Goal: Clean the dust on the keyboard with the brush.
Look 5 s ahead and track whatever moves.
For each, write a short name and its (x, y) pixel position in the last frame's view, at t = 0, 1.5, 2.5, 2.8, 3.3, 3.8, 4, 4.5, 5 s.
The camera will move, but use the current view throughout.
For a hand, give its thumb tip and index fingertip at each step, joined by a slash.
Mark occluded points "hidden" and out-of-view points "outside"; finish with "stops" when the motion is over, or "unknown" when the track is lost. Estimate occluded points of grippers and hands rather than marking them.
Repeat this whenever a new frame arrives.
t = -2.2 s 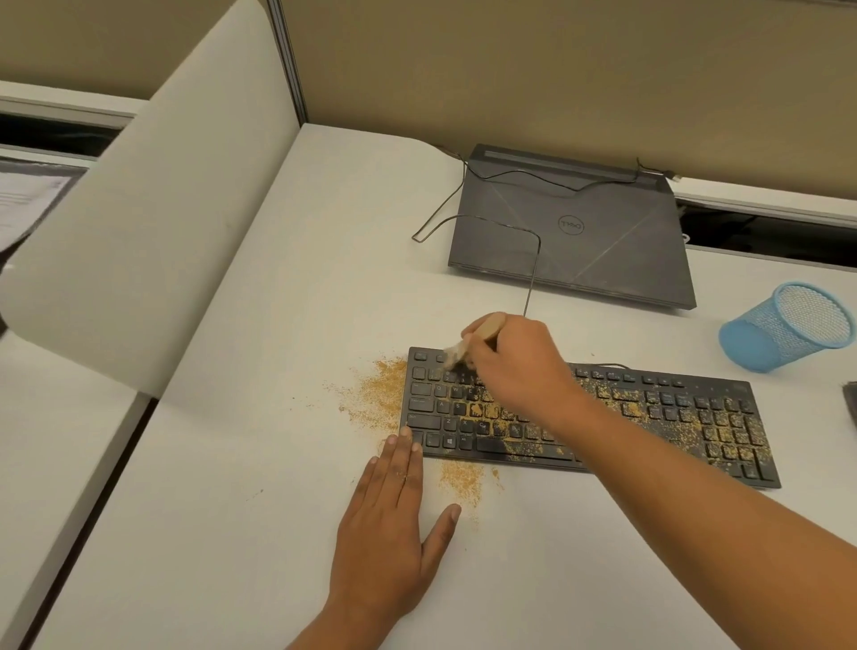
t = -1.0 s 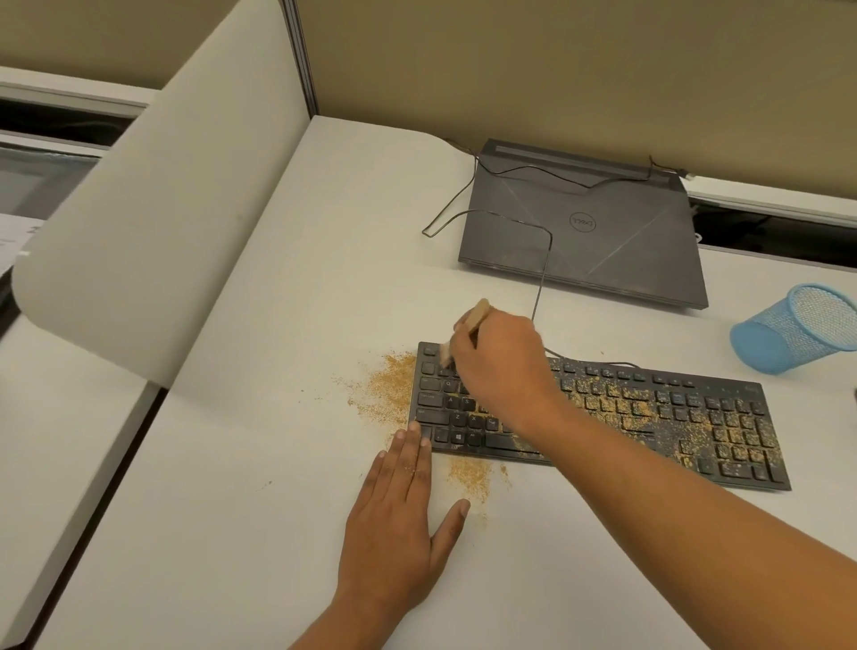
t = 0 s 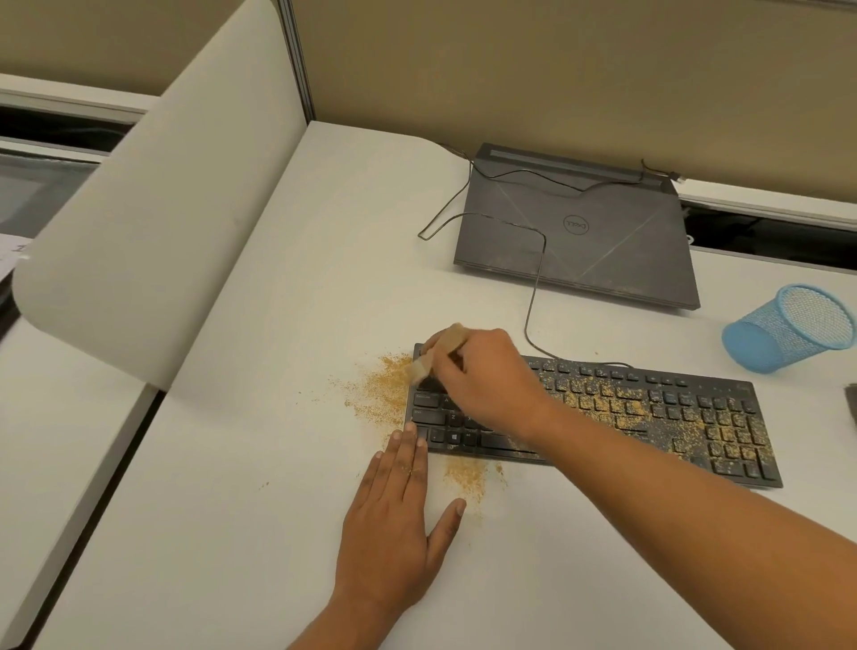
small wooden-handled paintbrush: (438, 352) (482, 378) (490, 405) (489, 413) (483, 422) (472, 434) (470, 436) (487, 428) (467, 374)
right hand: (437, 342)/(434, 365) (476, 373)/(484, 385) (483, 408)/(484, 420) (484, 412)/(484, 420) (478, 420)/(478, 430) (469, 435)/(465, 445) (465, 438)/(463, 446) (482, 425)/(477, 438) (463, 368)/(460, 377)

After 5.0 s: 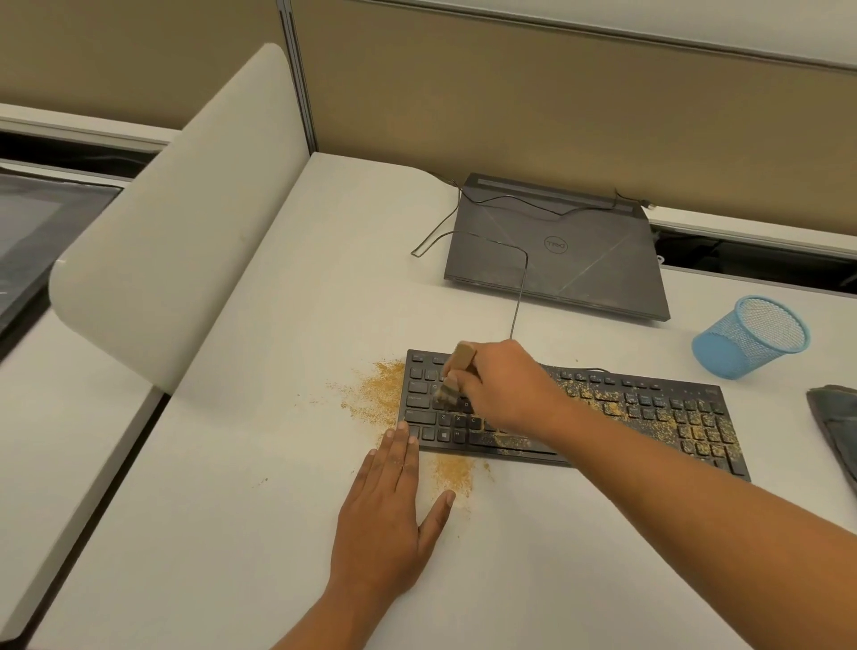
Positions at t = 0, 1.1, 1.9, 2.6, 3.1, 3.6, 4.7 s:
small wooden-handled paintbrush: (455, 373) (493, 360) (505, 378) (515, 398) (496, 385) (480, 392) (458, 351)
right hand: (451, 367)/(449, 376) (489, 355)/(480, 374) (505, 371)/(496, 389) (512, 395)/(507, 407) (495, 383)/(490, 390) (475, 388)/(479, 397) (456, 344)/(457, 359)

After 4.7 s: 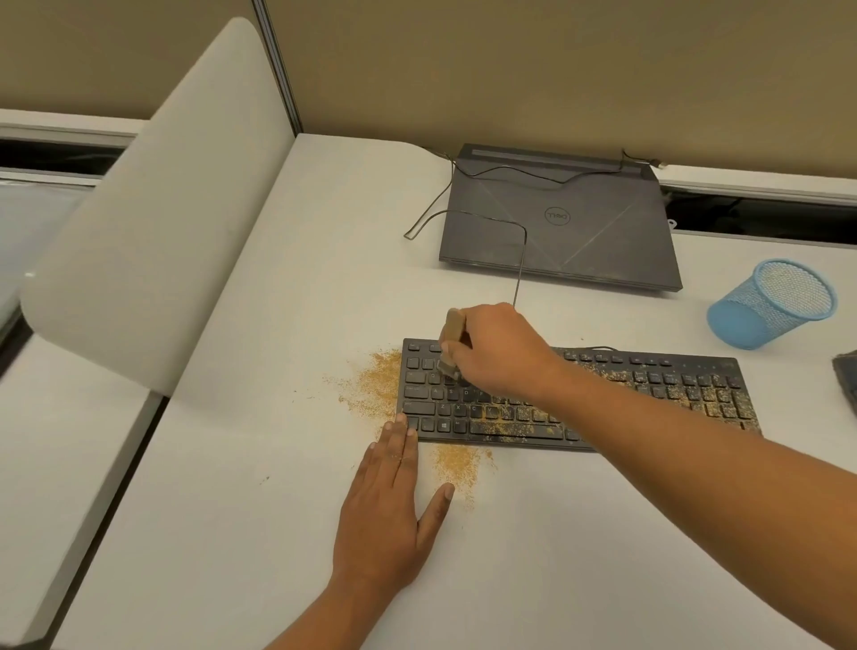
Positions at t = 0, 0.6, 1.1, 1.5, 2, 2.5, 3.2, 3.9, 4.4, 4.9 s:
small wooden-handled paintbrush: (453, 340) (442, 348) (438, 362) (459, 342) (492, 379) (498, 395) (483, 402) (529, 405) (517, 407) (486, 407)
right hand: (449, 333)/(452, 348) (442, 339)/(440, 351) (432, 360)/(437, 369) (456, 339)/(458, 346) (486, 374)/(484, 384) (493, 391)/(493, 405) (478, 400)/(483, 411) (525, 400)/(521, 417) (509, 402)/(506, 420) (482, 403)/(478, 416)

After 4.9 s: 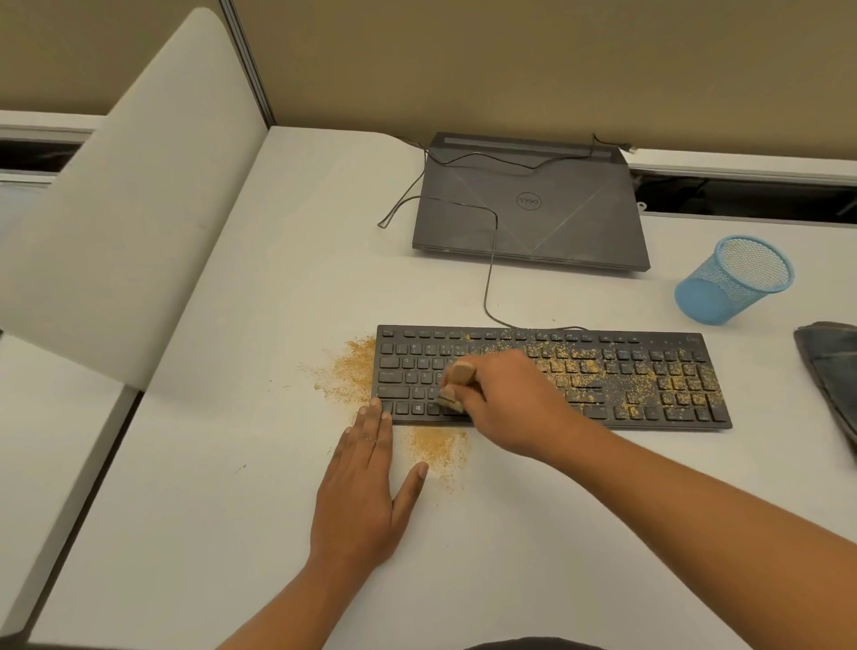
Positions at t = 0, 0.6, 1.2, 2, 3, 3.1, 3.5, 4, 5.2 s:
small wooden-handled paintbrush: (455, 386) (442, 372) (399, 362) (437, 306) (396, 291) (429, 276) (479, 302) (495, 302) (415, 300)
left hand: (418, 459)/(385, 411) (402, 449)/(399, 480) (380, 474)/(339, 425) (431, 470)/(401, 427) (423, 461)/(386, 397) (423, 459)/(386, 396) (425, 423)/(398, 368) (423, 426)/(394, 373) (421, 420)/(391, 369)
right hand: (451, 382)/(447, 395) (436, 368)/(431, 378) (396, 355)/(392, 377) (438, 299)/(430, 313) (401, 282)/(392, 307) (433, 271)/(421, 295) (482, 295)/(474, 309) (498, 291)/(487, 318) (420, 294)/(404, 305)

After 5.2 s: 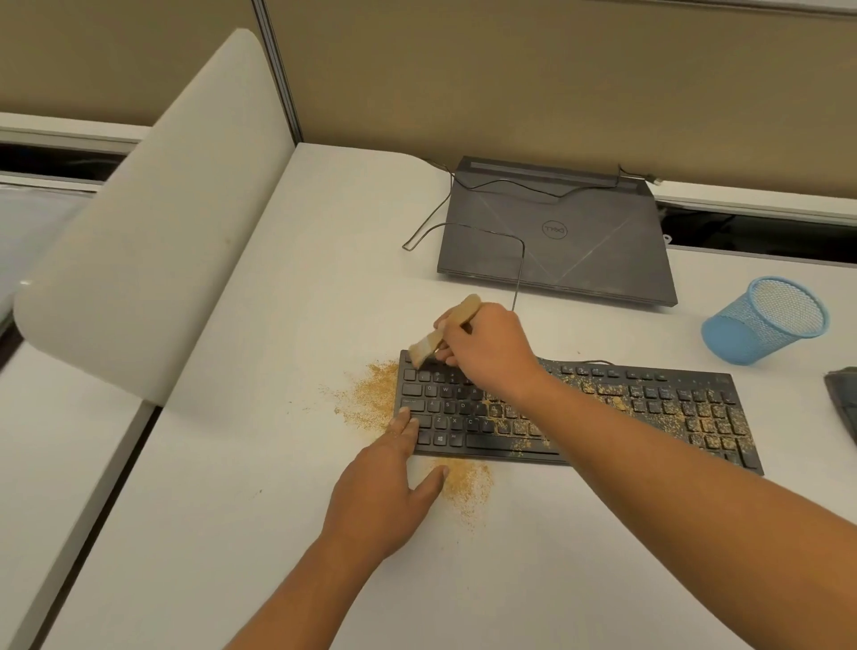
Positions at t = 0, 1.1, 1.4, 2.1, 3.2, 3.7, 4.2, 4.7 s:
small wooden-handled paintbrush: (445, 330) (503, 391) (504, 393) (508, 391) (495, 391) (497, 428) (509, 361) (487, 352)
left hand: (446, 455)/(415, 398) (447, 465)/(417, 405) (447, 468)/(417, 406) (448, 470)/(415, 407) (429, 470)/(415, 407) stops
right hand: (449, 324)/(433, 335) (504, 392)/(491, 398) (508, 396)/(496, 404) (505, 392)/(512, 403) (498, 389)/(491, 401) (498, 425)/(490, 439) (507, 359)/(502, 367) (486, 353)/(488, 357)

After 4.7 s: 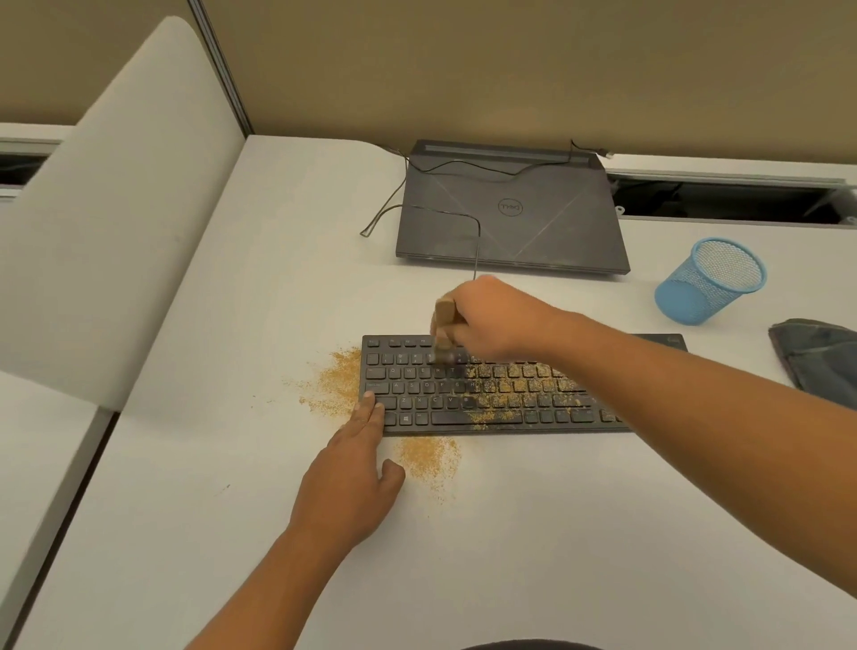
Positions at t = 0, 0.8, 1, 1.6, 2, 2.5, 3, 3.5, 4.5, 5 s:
small wooden-handled paintbrush: (443, 328) (439, 356) (433, 335) (453, 365) (483, 342) (485, 349) (491, 371) (469, 374) (443, 403) (519, 394)
right hand: (442, 330)/(445, 333) (438, 360)/(446, 361) (432, 334)/(434, 341) (456, 364)/(462, 372) (478, 342)/(476, 351) (481, 346)/(482, 357) (492, 369)/(486, 386) (473, 373)/(473, 382) (439, 394)/(438, 414) (518, 385)/(503, 396)

